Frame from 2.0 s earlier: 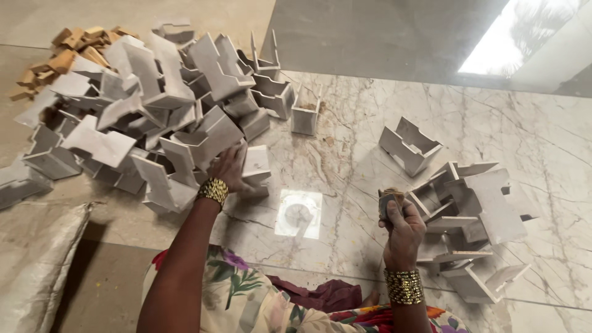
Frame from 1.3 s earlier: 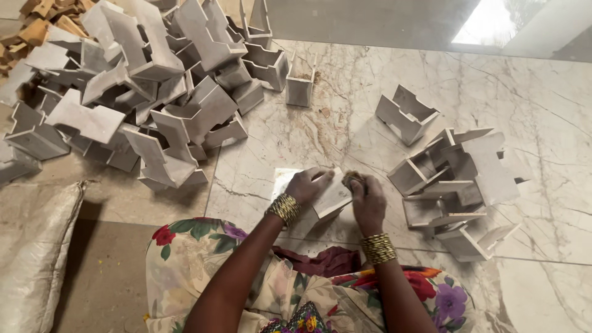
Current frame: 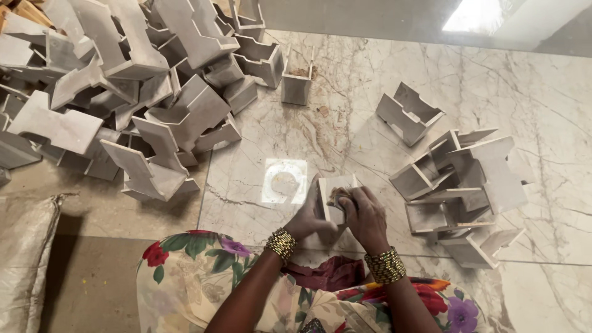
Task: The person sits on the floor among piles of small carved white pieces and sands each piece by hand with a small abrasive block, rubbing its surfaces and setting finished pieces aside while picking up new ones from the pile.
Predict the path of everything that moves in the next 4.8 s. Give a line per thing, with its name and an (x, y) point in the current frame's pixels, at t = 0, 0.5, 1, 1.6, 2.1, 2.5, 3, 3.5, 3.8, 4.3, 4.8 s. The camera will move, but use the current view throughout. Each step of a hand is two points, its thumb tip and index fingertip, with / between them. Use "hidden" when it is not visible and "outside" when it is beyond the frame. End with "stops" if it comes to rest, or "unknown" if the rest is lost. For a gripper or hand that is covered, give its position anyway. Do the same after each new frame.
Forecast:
white carved U-shaped holder: (335, 198) (333, 204) (342, 193) (340, 191) (347, 195) (352, 193) (346, 206) (322, 217) (328, 205) (325, 194) (337, 221)
small abrasive block: (339, 197) (334, 175) (355, 193) (351, 179) (364, 165) (358, 212) (373, 197) (337, 207) (369, 206) (328, 217) (337, 200)
left hand: (336, 226)/(315, 174) (350, 238)/(325, 173) (350, 228)/(321, 166) (347, 226)/(321, 169) (354, 227)/(329, 168) (357, 222)/(326, 167) (344, 237)/(326, 178) (333, 239)/(322, 235) (330, 211)/(317, 200) (325, 232)/(323, 223) (329, 253)/(332, 229)
right hand: (344, 199)/(347, 196) (335, 182)/(334, 182) (356, 195)/(357, 194) (356, 182)/(356, 179) (364, 168)/(365, 167) (362, 211)/(364, 207) (379, 199)/(373, 193) (341, 208)/(335, 208) (373, 203)/(374, 201) (332, 212)/(332, 208) (336, 198)/(335, 197)

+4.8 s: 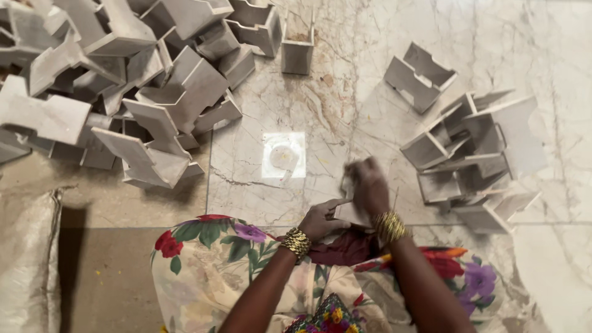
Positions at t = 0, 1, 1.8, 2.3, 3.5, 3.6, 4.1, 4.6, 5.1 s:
white carved U-shaped holder: (352, 194) (361, 174) (357, 159) (344, 160) (348, 175) (349, 178) (351, 171) (338, 173) (344, 172)
small abrasive block: (351, 173) (348, 195) (374, 158) (387, 159) (385, 156) (380, 154) (369, 191) (329, 172) (352, 187)
left hand: (345, 227)/(346, 202) (341, 208)/(335, 195) (352, 163)/(351, 161) (349, 182)/(351, 176) (340, 197)/(334, 147) (335, 197)/(335, 146) (348, 194)/(336, 142) (329, 191)/(308, 150) (340, 173)/(313, 142)
right hand: (349, 171)/(349, 170) (342, 203)/(348, 195) (380, 159)/(380, 151) (383, 161)/(382, 157) (385, 158)/(379, 150) (383, 156)/(376, 149) (372, 197)/(366, 188) (329, 183)/(328, 167) (346, 198)/(342, 185)

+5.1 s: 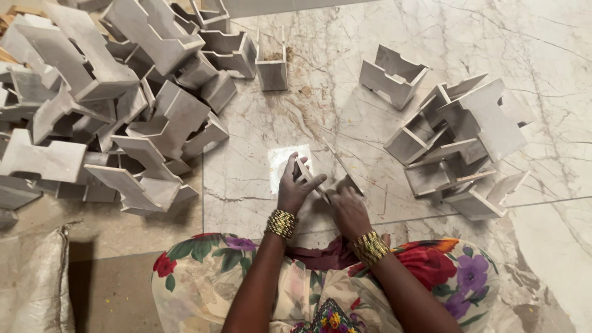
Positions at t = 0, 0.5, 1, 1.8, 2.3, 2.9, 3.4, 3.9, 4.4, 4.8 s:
white carved U-shaped holder: (328, 176) (322, 178) (302, 177) (299, 178) (302, 178) (317, 178) (327, 200) (329, 186) (331, 188) (322, 195)
small abrasive block: (340, 190) (335, 190) (346, 171) (349, 173) (356, 171) (329, 175) (325, 176) (318, 217) (319, 208) (354, 188)
left hand: (324, 177)/(297, 151) (312, 180)/(288, 156) (276, 175)/(265, 168) (312, 181)/(308, 175) (304, 180)/(302, 184) (303, 186)/(299, 187) (299, 187)/(309, 193) (298, 187)/(310, 193) (300, 189)/(311, 193) (322, 212)/(308, 193)
right hand: (336, 202)/(330, 189) (333, 205)/(335, 203) (356, 174)/(354, 162) (353, 173)/(353, 168) (356, 168)/(355, 163) (327, 180)/(328, 175) (326, 179)/(323, 176) (323, 223)/(318, 213) (320, 216)/(321, 208) (355, 181)/(353, 177)

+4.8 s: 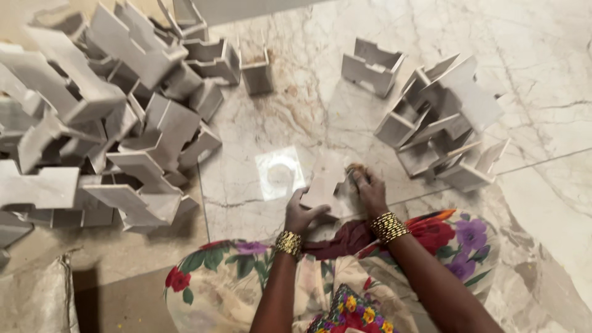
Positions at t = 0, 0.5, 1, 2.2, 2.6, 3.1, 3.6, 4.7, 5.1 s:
white carved U-shaped holder: (324, 188) (317, 173) (319, 181) (322, 170) (326, 173) (333, 175) (317, 170) (302, 193) (293, 198)
small abrasive block: (353, 176) (360, 172) (349, 146) (313, 188) (335, 202) (344, 144) hidden hidden (311, 214)
left hand: (327, 204)/(309, 188) (338, 195)/(326, 183) (298, 179)/(297, 176) (338, 203)/(308, 169) (341, 206)/(301, 165) (331, 203)/(306, 162) (318, 184)/(294, 160) (265, 183)/(288, 193) (248, 187)/(271, 194)
right hand: (354, 169)/(351, 166) (360, 164)/(356, 165) (354, 143)/(347, 142) (314, 192)/(310, 181) (342, 200)/(332, 196) (348, 148)/(342, 142) (312, 198)/(320, 194) (301, 195)/(295, 179) (318, 229)/(306, 215)

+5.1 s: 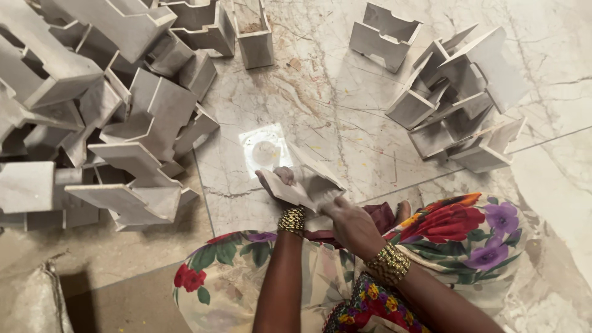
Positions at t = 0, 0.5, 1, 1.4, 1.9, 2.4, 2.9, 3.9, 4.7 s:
white carved U-shaped holder: (303, 183) (310, 171) (324, 172) (291, 161) (303, 157) (311, 159) (301, 157) (314, 155) (321, 149)
small abrasive block: (326, 201) (326, 201) (326, 200) (391, 140) (352, 148) (352, 149) (343, 168) (323, 180) (321, 154)
left hand: (254, 173)/(279, 180) (312, 169)/(298, 168) (287, 159)/(299, 168) (264, 161)/(265, 156) (312, 153)/(315, 173) (315, 160)/(322, 170) (302, 158)/(305, 156) (291, 167)/(303, 170) (297, 164)/(312, 168)
right hand: (334, 217)/(321, 202) (294, 180)/(284, 166) (340, 198)/(324, 201) (398, 135)/(392, 130) (356, 154)/(352, 144) (360, 153)/(354, 148) (343, 170)/(346, 165) (334, 182)/(328, 177) (318, 160)/(319, 156)

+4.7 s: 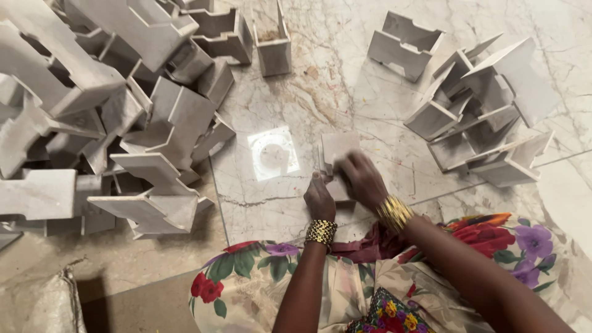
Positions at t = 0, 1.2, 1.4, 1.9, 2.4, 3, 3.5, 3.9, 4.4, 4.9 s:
white carved U-shaped holder: (339, 159) (341, 159) (332, 167) (328, 170) (321, 161) (335, 154) (367, 111) (383, 89) (417, 85) (417, 85)
small abrasive block: (340, 166) (336, 172) (329, 147) (328, 159) (337, 187) (343, 173) (348, 162) (359, 130) (334, 83) (332, 111)
white carved U-shaped holder: (273, 47) (273, 47) (273, 47) (273, 47) (273, 47) (273, 47) (273, 47) (273, 47) (273, 47) (321, 87)
left hand: (314, 174)/(328, 177) (337, 171)/(336, 164) (327, 150)/(325, 145) (326, 163)/(323, 162) (330, 188)/(327, 186) (329, 192)/(327, 189) (347, 162)/(345, 161) (357, 127)/(354, 121) (322, 75)/(328, 82) (336, 110)/(332, 104)
right hand: (337, 172)/(339, 167) (348, 188)/(353, 170) (338, 191)/(344, 171) (338, 191)/(340, 172) (339, 190)/(333, 178) (348, 172)/(341, 159) (380, 146)/(380, 127) (391, 121)/(398, 84) (394, 120)/(406, 90) (372, 116)/(369, 103)

